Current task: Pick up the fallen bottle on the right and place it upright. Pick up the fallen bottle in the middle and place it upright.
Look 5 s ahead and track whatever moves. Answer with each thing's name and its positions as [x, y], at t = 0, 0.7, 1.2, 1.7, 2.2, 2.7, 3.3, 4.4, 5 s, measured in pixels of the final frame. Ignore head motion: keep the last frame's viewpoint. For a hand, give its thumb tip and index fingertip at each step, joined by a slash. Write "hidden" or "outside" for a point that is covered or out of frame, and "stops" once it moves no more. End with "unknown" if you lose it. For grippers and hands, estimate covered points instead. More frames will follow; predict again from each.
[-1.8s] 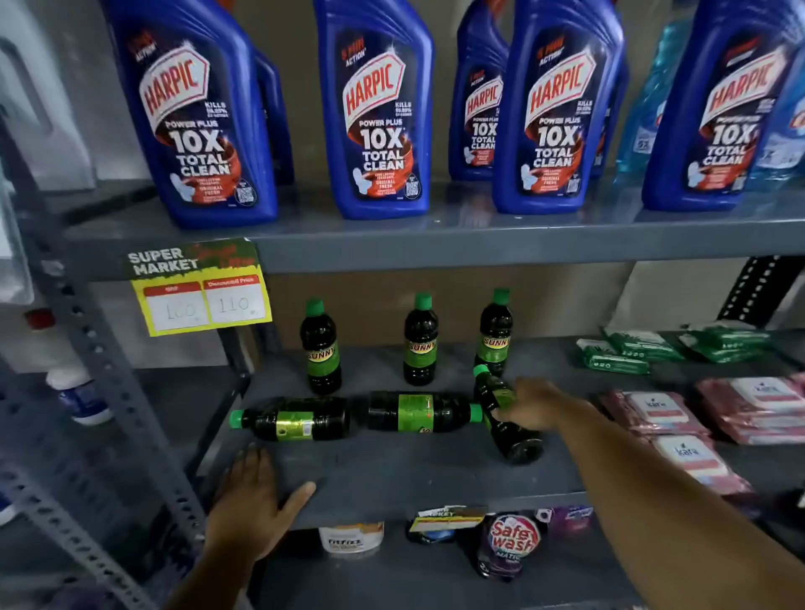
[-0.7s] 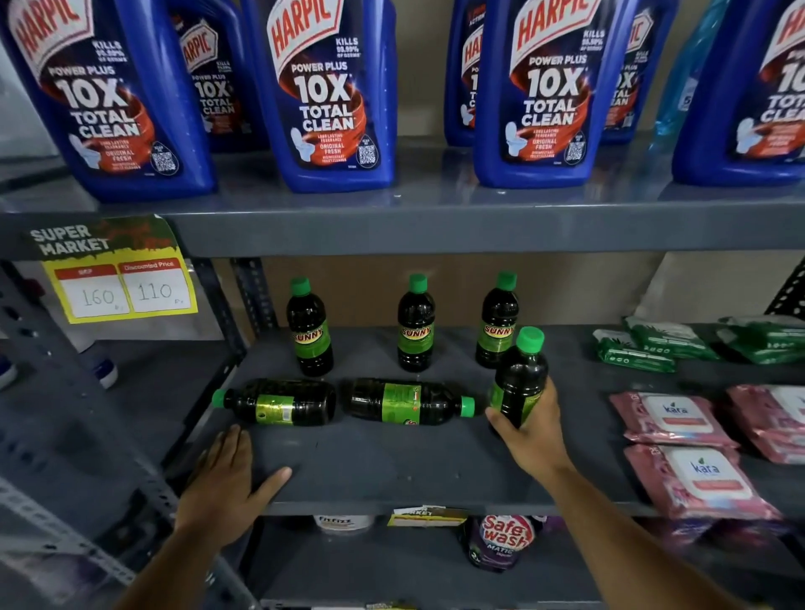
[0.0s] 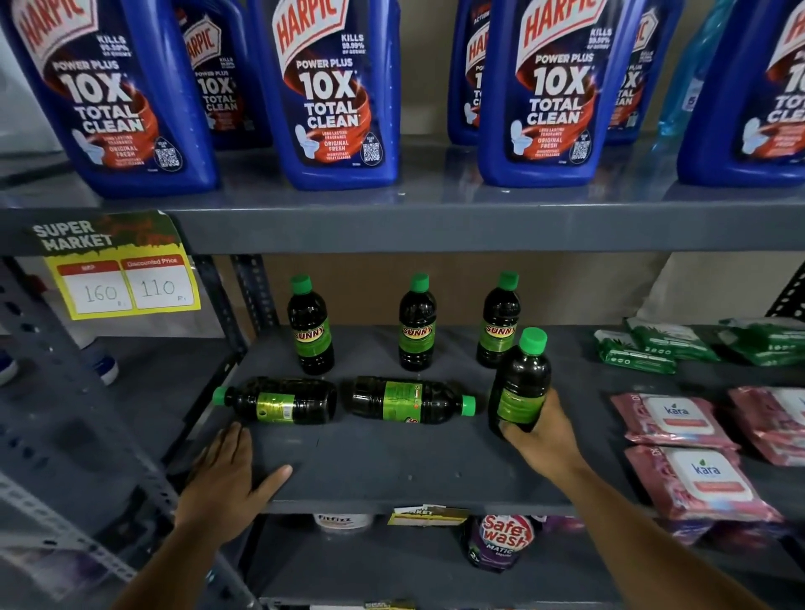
dark Sunny bottle with green cap: [407, 401] [407, 401] [407, 401] [407, 401] [401, 398] [388, 391] [420, 399] [418, 382] [418, 382]
left hand: [285, 466]/[240, 424] [284, 466]/[241, 426] [284, 467]/[241, 426] [283, 468]/[242, 426] [284, 467]/[241, 424] [284, 467]/[241, 426] [283, 465]/[241, 425] [283, 468]/[240, 423] [291, 518]/[239, 421]
right hand: [501, 430]/[523, 396] [487, 428]/[520, 394] [495, 428]/[516, 393] [487, 432]/[530, 394] [449, 431]/[440, 376] [423, 385]/[421, 358] [400, 414]/[426, 355] [292, 441]/[301, 385] [288, 411]/[293, 363]

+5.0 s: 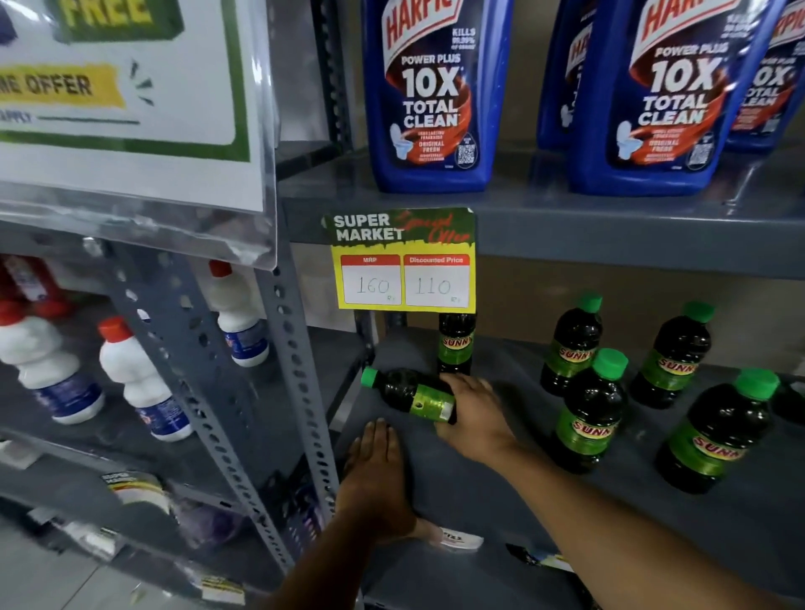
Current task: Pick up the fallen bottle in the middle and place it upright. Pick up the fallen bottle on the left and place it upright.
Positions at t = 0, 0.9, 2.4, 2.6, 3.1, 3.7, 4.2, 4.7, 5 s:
dark Sunny bottle with green cap: [591, 413] [591, 413] [591, 413] [591, 413] [591, 413] [588, 411] [594, 437] [597, 466] [597, 466]
dark Sunny bottle with green cap: [421, 396] [455, 377] [455, 393] [455, 412] [445, 442] stops
left hand: [445, 533]/[388, 420] [444, 483]/[388, 421] [415, 462]/[390, 422] [412, 454]/[388, 422] [412, 462]/[389, 424] [410, 459]/[391, 424] [411, 461]/[389, 424] stops
right hand: [438, 419]/[442, 370] [444, 418]/[463, 384] [448, 438]/[462, 404] [447, 460]/[460, 423] [440, 491]/[454, 444] [563, 451]/[618, 405] [565, 490]/[592, 453] [681, 481]/[759, 473] [674, 464]/[722, 441]

